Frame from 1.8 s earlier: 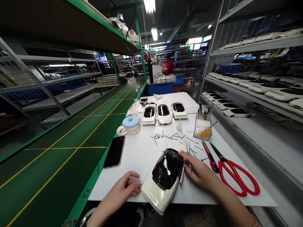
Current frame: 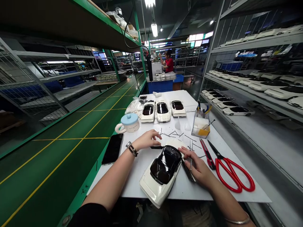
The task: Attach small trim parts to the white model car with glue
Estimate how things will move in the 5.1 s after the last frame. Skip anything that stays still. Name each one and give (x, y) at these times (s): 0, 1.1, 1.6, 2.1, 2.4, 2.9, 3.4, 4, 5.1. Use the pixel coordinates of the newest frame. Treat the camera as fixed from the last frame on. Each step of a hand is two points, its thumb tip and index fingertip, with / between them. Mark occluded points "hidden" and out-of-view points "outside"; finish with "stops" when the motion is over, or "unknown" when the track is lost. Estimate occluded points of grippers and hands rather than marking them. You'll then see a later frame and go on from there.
white model car with opening doors: (164, 170) (163, 169) (163, 169) (168, 157) (158, 157) (168, 155) stops
black metal tweezers: (191, 155) (202, 158) (207, 157) (229, 165) (227, 167) (233, 161) (193, 163) (187, 163) (182, 162)
left hand: (163, 144)/(162, 141) (172, 154)/(168, 146) (173, 165)/(176, 175) (158, 157)/(165, 148) (166, 159)/(158, 148) (167, 142)/(161, 142) (157, 142)/(153, 147) (158, 143)/(154, 148) (160, 143)/(158, 144)
right hand: (185, 160)/(180, 153) (194, 159)/(193, 154) (198, 157)/(196, 153) (223, 163)/(218, 161) (228, 166)/(218, 155) (239, 154)/(220, 151) (189, 165)/(189, 162) (181, 159)/(183, 161) (179, 163)/(179, 166)

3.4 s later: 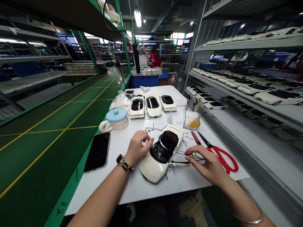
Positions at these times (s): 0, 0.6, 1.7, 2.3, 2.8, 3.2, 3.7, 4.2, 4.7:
black metal tweezers: (192, 156) (186, 156) (180, 156) (185, 151) (181, 141) (192, 148) (198, 154) (196, 148) (201, 157)
left hand: (152, 138)/(148, 144) (153, 139)/(150, 145) (155, 140)/(152, 141) (156, 140)/(152, 141) (152, 145)/(148, 151) (165, 146)/(166, 146) (174, 150)/(175, 152) (170, 152)/(174, 154) (170, 151)/(176, 149)
right hand: (188, 158)/(187, 155) (179, 153)/(182, 155) (176, 157)/(177, 160) (178, 153)/(183, 154) (175, 149)/(178, 146) (186, 152)/(190, 152) (193, 158)/(198, 158) (189, 144)/(195, 150) (192, 153)/(197, 159)

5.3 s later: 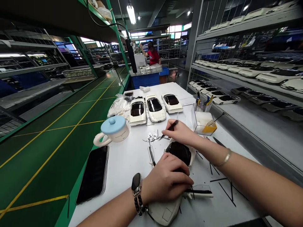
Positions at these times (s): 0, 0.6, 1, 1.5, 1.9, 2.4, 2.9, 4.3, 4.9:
black metal tweezers: (169, 129) (159, 128) (159, 129) (160, 129) (161, 129) (159, 127) (161, 127) (218, 190) (216, 200)
tiny silver trim part: hidden hidden hidden hidden hidden hidden (155, 134) (192, 167) (193, 177)
left hand: (192, 183)/(194, 185) (193, 185)/(193, 185) (192, 184)/(193, 185) (192, 184)/(193, 185) (192, 184)/(193, 185) (192, 184)/(193, 185) (192, 184)/(193, 185) (191, 178)/(193, 179) (191, 180)/(194, 182)
right hand: (163, 132)/(168, 131) (157, 133)/(158, 131) (157, 135)/(158, 133) (157, 135)/(159, 133) (157, 135)/(160, 132) (155, 131)/(158, 129) (155, 132)/(159, 130) (243, 212)/(234, 220) outside

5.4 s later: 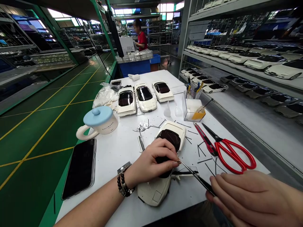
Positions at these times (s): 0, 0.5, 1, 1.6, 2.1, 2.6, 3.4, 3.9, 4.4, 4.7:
black metal tweezers: (201, 180) (201, 180) (217, 178) (225, 187) (229, 177) (238, 176) (270, 159) (236, 148) (282, 172) (250, 162)
red-handled scissors: (229, 149) (229, 149) (229, 149) (229, 149) (229, 149) (229, 149) (229, 149) (229, 149) (271, 176) (253, 171)
tiny silver trim part: (180, 161) (180, 161) (180, 161) (180, 161) (179, 152) (179, 155) (180, 162) (178, 161) (180, 160) (182, 160)
left hand: (179, 165)/(180, 165) (179, 165)/(181, 166) (178, 163)/(180, 165) (179, 165)/(180, 165) (177, 163)/(180, 152) (173, 155)/(174, 148) (174, 159)/(184, 161) (172, 161)/(181, 164) (174, 162)/(181, 165) (176, 163)/(184, 166)
right hand: (220, 208)/(211, 215) (223, 207)/(210, 204) (227, 192)/(235, 205) (219, 182)/(230, 202) (216, 175)/(230, 192) (219, 165)/(225, 179) (266, 146)/(276, 148) (230, 155)/(231, 150) (266, 190)/(248, 180) (240, 176)/(233, 174)

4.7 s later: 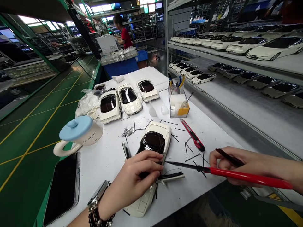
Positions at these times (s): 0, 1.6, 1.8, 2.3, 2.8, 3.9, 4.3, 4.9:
black metal tweezers: (231, 158) (245, 149) (225, 144) (183, 120) hidden (170, 133) stops
red-handled scissors: (227, 174) (233, 153) (214, 143) (213, 148) stops
small translucent glue bottle: (152, 111) (152, 111) (152, 111) (152, 111) (153, 114) (182, 149) (179, 151) (179, 153)
left hand: (157, 171)/(165, 172) (164, 187)/(162, 190) (166, 187)/(163, 192) (165, 187)/(158, 199) (164, 188)/(156, 200) (139, 149)/(139, 178) stops
right hand: (223, 174)/(217, 172) (231, 152)/(234, 148) (216, 145)/(216, 140) (188, 121)/(186, 122) (152, 112)/(154, 107) (171, 147)/(179, 153) (169, 149)/(178, 155) (169, 152)/(176, 157)

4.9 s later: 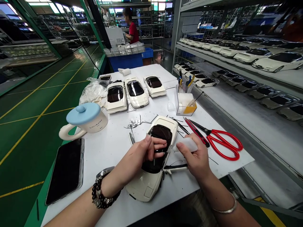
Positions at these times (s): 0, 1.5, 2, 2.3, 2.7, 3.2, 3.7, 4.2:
white model car with opening doors: (154, 156) (154, 156) (154, 156) (154, 156) (154, 156) (154, 156) (155, 151) (155, 150)
black metal tweezers: (181, 126) hidden (180, 122) (217, 132) (195, 147) (195, 153) stops
small translucent glue bottle: (187, 145) (161, 107) stops
left hand: (154, 135)/(151, 161) (165, 152)/(174, 155) (161, 145)/(163, 175) (157, 143)/(168, 154) (155, 143)/(166, 159) (165, 164)/(166, 160) (172, 168)/(167, 157) (173, 169)/(168, 155)
right hand: (178, 143)/(184, 148) (164, 108)/(163, 102) (182, 127)/(188, 125) (203, 130)/(208, 133) (187, 144)/(193, 148) (186, 151)/(191, 154) stops

